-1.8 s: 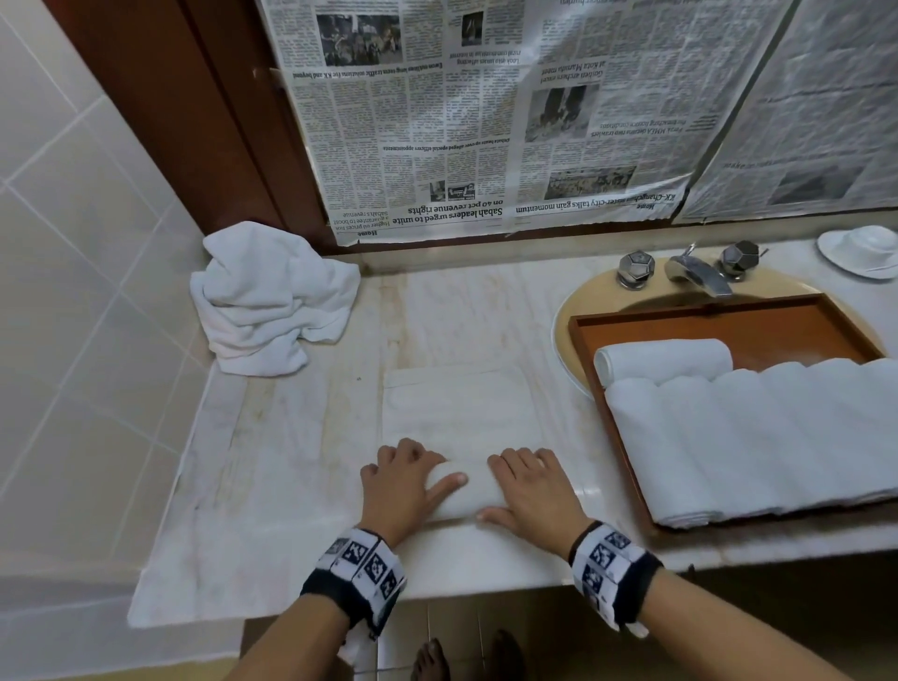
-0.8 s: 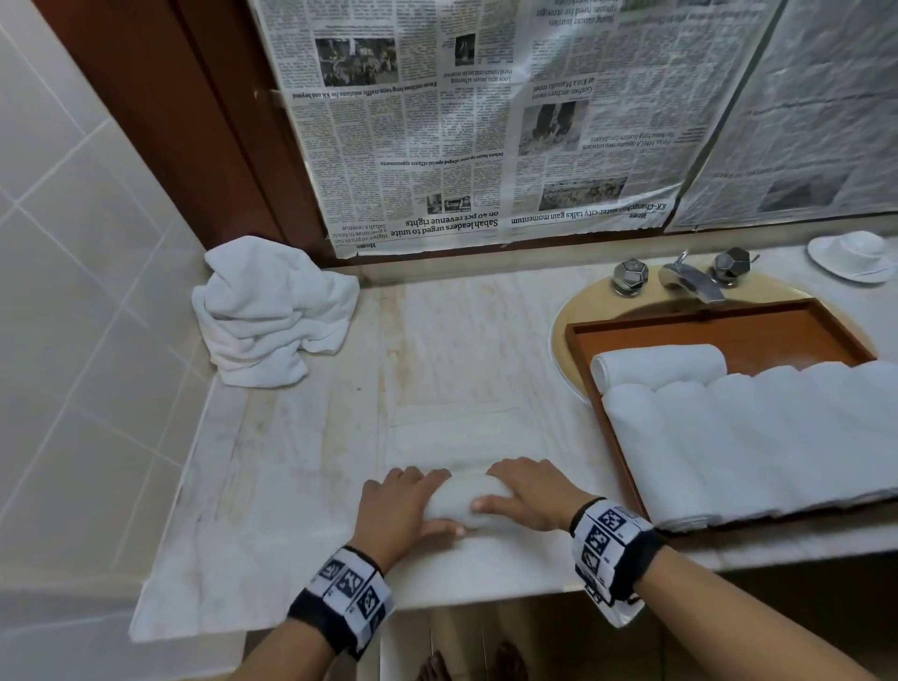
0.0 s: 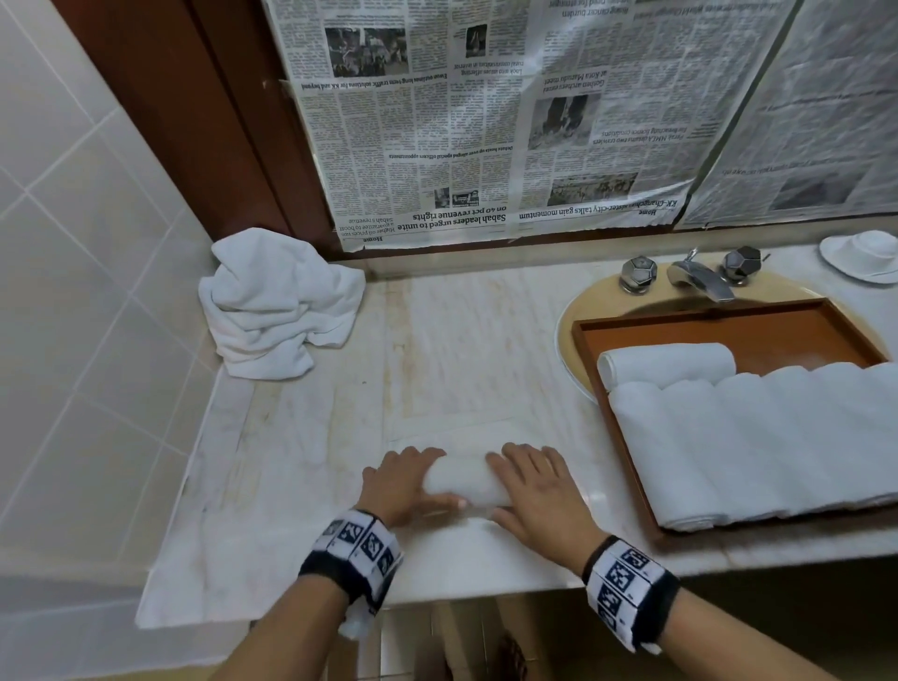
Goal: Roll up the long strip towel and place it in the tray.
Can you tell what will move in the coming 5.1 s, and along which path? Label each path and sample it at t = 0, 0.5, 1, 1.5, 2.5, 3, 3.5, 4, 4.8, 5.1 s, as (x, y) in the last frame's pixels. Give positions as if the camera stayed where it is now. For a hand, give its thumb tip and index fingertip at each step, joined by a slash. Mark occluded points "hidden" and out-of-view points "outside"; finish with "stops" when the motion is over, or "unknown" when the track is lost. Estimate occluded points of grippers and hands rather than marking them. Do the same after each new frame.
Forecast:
white hand towel: (464, 476) (475, 496) (475, 469) (482, 496) (478, 518) (535, 465) (763, 393) (871, 335) (814, 346) (812, 345)
left hand: (468, 501)/(443, 450) (471, 531)/(452, 469) (472, 487)/(443, 449) (465, 489)/(437, 471) (459, 543)/(429, 537) (490, 469)/(483, 449) (717, 397)/(692, 374) (841, 342)/(796, 334) (796, 357)/(758, 361) (797, 348)/(744, 361)
right hand: (491, 515)/(496, 463) (489, 502)/(489, 468) (491, 479)/(496, 450) (504, 484)/(532, 469) (519, 519)/(524, 489) (583, 476)/(583, 436) (827, 405)/(809, 375) outside (857, 336)/(834, 325) (857, 336)/(838, 322)

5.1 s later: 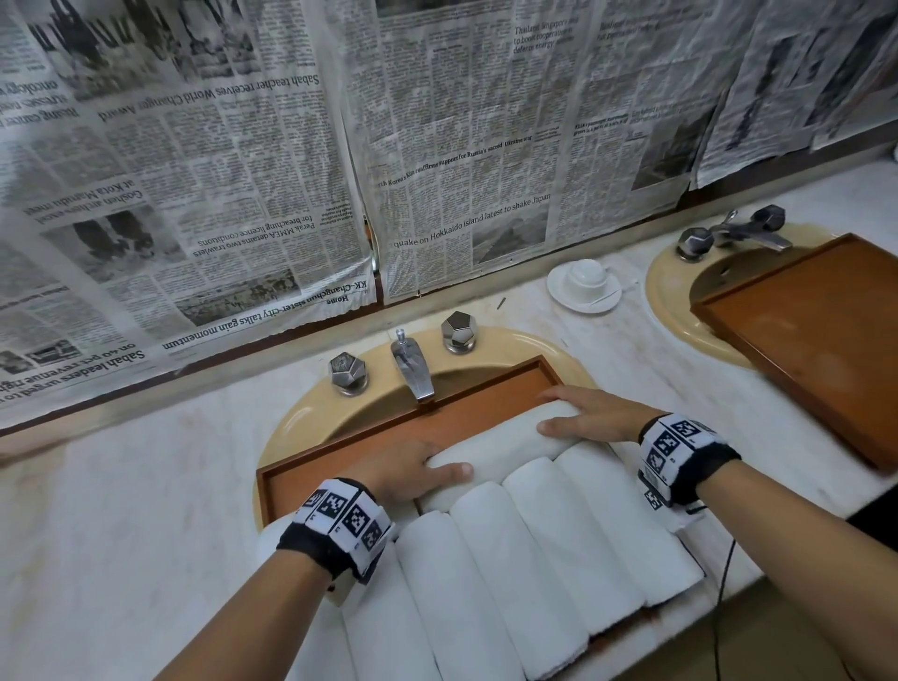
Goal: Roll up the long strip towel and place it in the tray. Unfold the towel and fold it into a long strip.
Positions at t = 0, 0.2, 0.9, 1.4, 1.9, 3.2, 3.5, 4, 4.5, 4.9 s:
white hand towel: (501, 445) (502, 447) (502, 452) (487, 466) stops
white hand towel: outside outside outside outside outside (39, 490) (70, 492) (58, 497) (130, 528) (223, 622)
left hand: (472, 467)/(448, 472) (463, 456)/(445, 470) (424, 477)/(410, 449) (318, 560)/(315, 515) outside outside outside outside outside outside
right hand: (539, 423)/(536, 395) (542, 426)/(542, 390) (563, 435)/(566, 391) (472, 521)/(482, 457) outside/(172, 621) outside outside outside outside outside

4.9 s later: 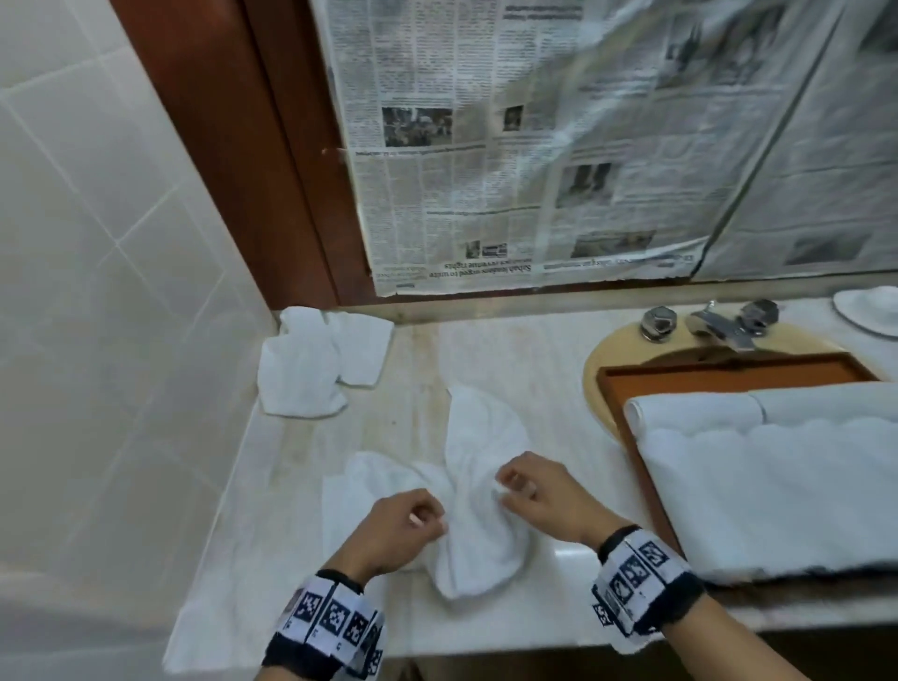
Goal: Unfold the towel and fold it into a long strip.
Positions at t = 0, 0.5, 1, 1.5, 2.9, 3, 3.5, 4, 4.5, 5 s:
white hand towel: (466, 503) (463, 523) (482, 570) (496, 575) (456, 503) (462, 500) (485, 491) (483, 489) (476, 508) (477, 515)
left hand: (444, 521)/(443, 517) (469, 522)/(454, 493) (475, 486)/(455, 450) (461, 551)/(436, 512) (354, 452)/(358, 463) (357, 454)/(361, 463) (351, 430)/(356, 430) (341, 400)/(340, 407) (371, 355)/(371, 361) (398, 340)/(400, 346)
right hand: (499, 495)/(501, 490) (504, 490)/(520, 494) (490, 519)/(500, 527) (502, 571)/(510, 585) (610, 470)/(646, 472) (611, 452)/(640, 454) (631, 415)/(640, 423) (589, 395)/(598, 405) (562, 340)/(582, 358) (539, 333)/(553, 344)

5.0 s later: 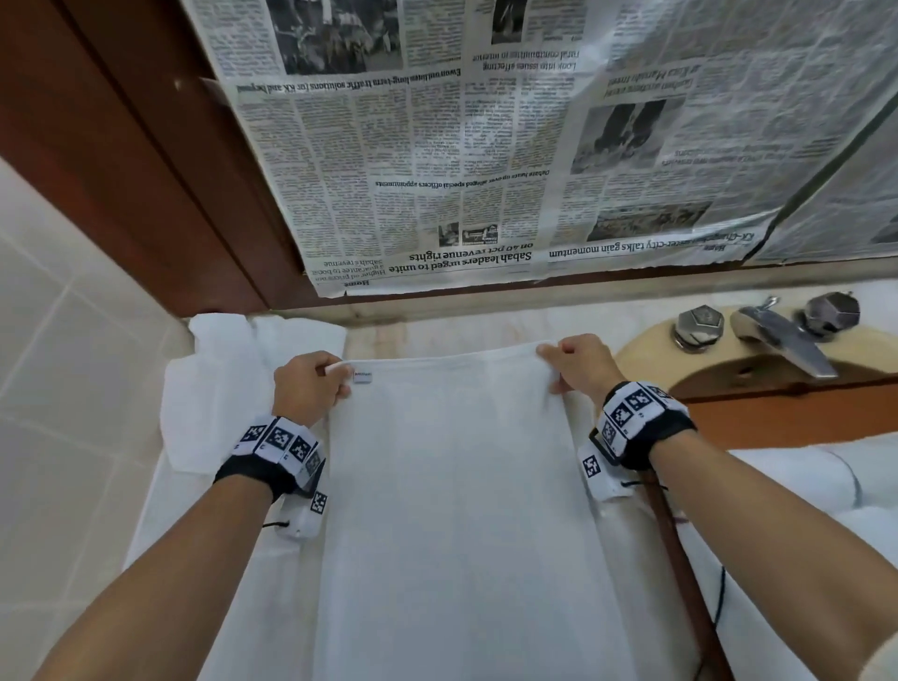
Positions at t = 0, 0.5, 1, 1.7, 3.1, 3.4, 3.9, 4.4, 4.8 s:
white hand towel: (463, 513) (457, 490) (472, 498) (490, 504) (439, 496) (403, 497) (400, 512) (406, 498) (424, 494)
left hand: (347, 363)/(350, 373) (359, 350)/(353, 350) (452, 385)/(449, 366) (548, 382)/(556, 382) (453, 342)/(459, 340) (367, 385)/(375, 382) (369, 405)/(365, 390) (353, 399)/(362, 390) (385, 381)/(388, 353)
right hand: (539, 347)/(558, 365) (535, 333)/(543, 348) (553, 422)/(566, 415) (577, 444)/(578, 447) (500, 419)/(511, 429) (382, 440)/(386, 438) (386, 461)/(392, 450) (381, 444)/(390, 469) (405, 397)/(406, 363)

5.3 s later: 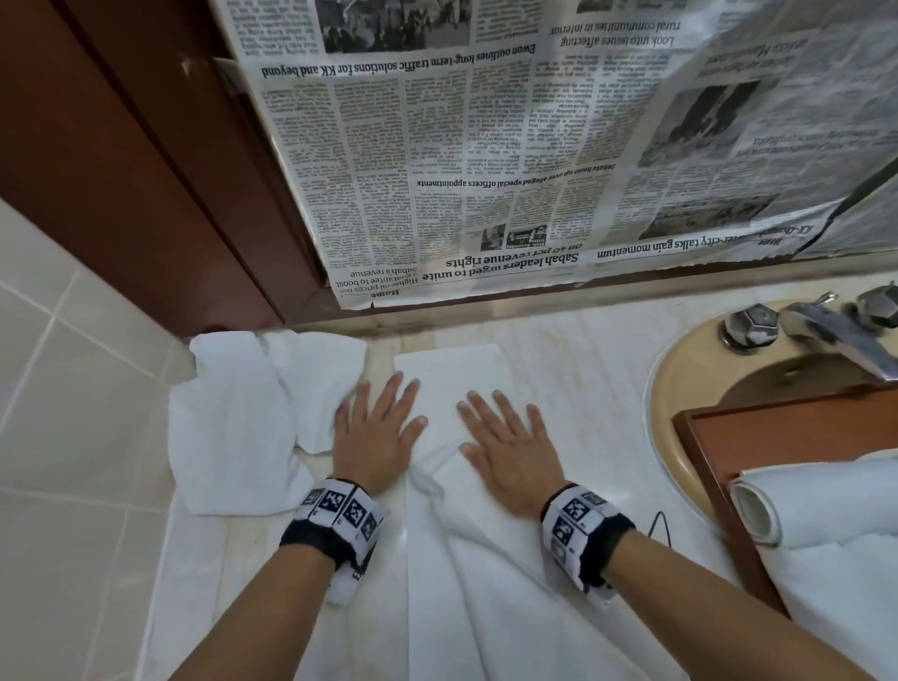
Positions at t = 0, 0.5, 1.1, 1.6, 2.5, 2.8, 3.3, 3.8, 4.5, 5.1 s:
white hand towel: (474, 527) (483, 537) (489, 553) (488, 560) (491, 533) (492, 521) (489, 512) (492, 528) stops
left hand: (422, 417)/(414, 381) (428, 450)/(416, 404) (440, 469)/(429, 442) (432, 456)/(423, 436) (409, 463)/(431, 431) (451, 438)/(449, 401) (447, 418)/(442, 383) (451, 464)/(440, 421) (442, 425)/(432, 389) (459, 427)/(453, 391)
right hand: (470, 442)/(467, 403) (489, 464)/(490, 420) (490, 526)/(501, 482) (511, 549)/(527, 549) (522, 446)/(524, 411) (464, 438)/(461, 399) (473, 421)/(469, 386) (493, 475)/(485, 435) (489, 420)/(488, 384) (476, 428)/(471, 391)

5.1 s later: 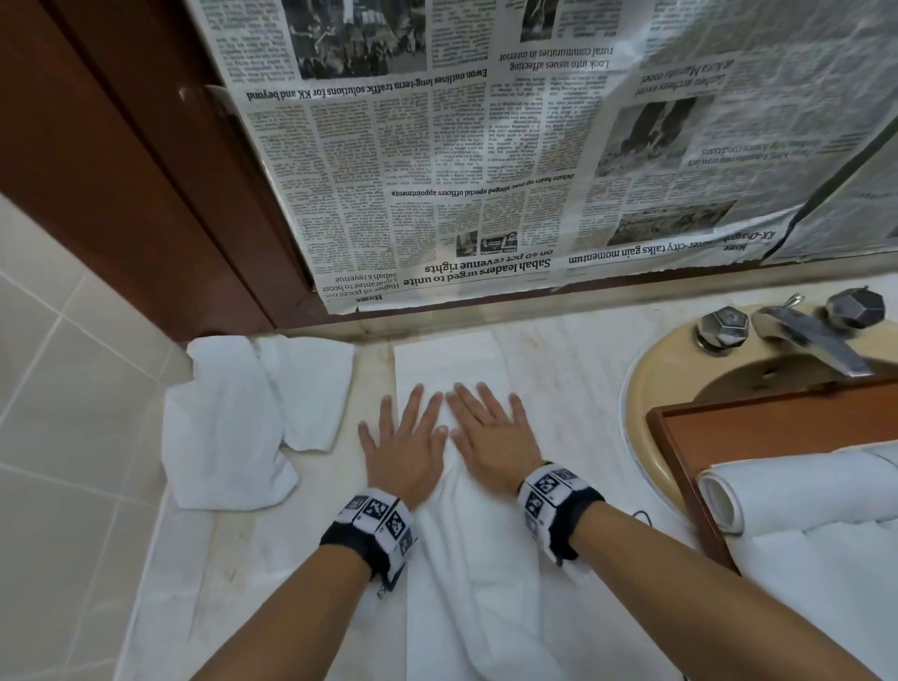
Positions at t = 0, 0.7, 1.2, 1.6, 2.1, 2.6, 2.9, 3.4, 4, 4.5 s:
white hand towel: (470, 517) (468, 500) (470, 551) (483, 533) (490, 515) (485, 551) (482, 568) (478, 589) (493, 599) (495, 586)
left hand: (439, 425)/(435, 392) (431, 400)/(423, 368) (430, 483)/(422, 442) (439, 429)/(431, 395) (440, 428)/(426, 399) (448, 459)/(433, 464) (441, 477)/(434, 487) (423, 522)/(426, 532) (421, 538)/(420, 548) (430, 522)/(424, 538)
right hand: (455, 425)/(452, 391) (484, 396)/(486, 364) (487, 510)/(487, 473) (492, 439)/(493, 402) (487, 430)/(495, 399) (512, 531)/(520, 537) (516, 519)/(540, 566) (450, 664)/outside (555, 551)/(577, 570) (534, 496)/(555, 509)

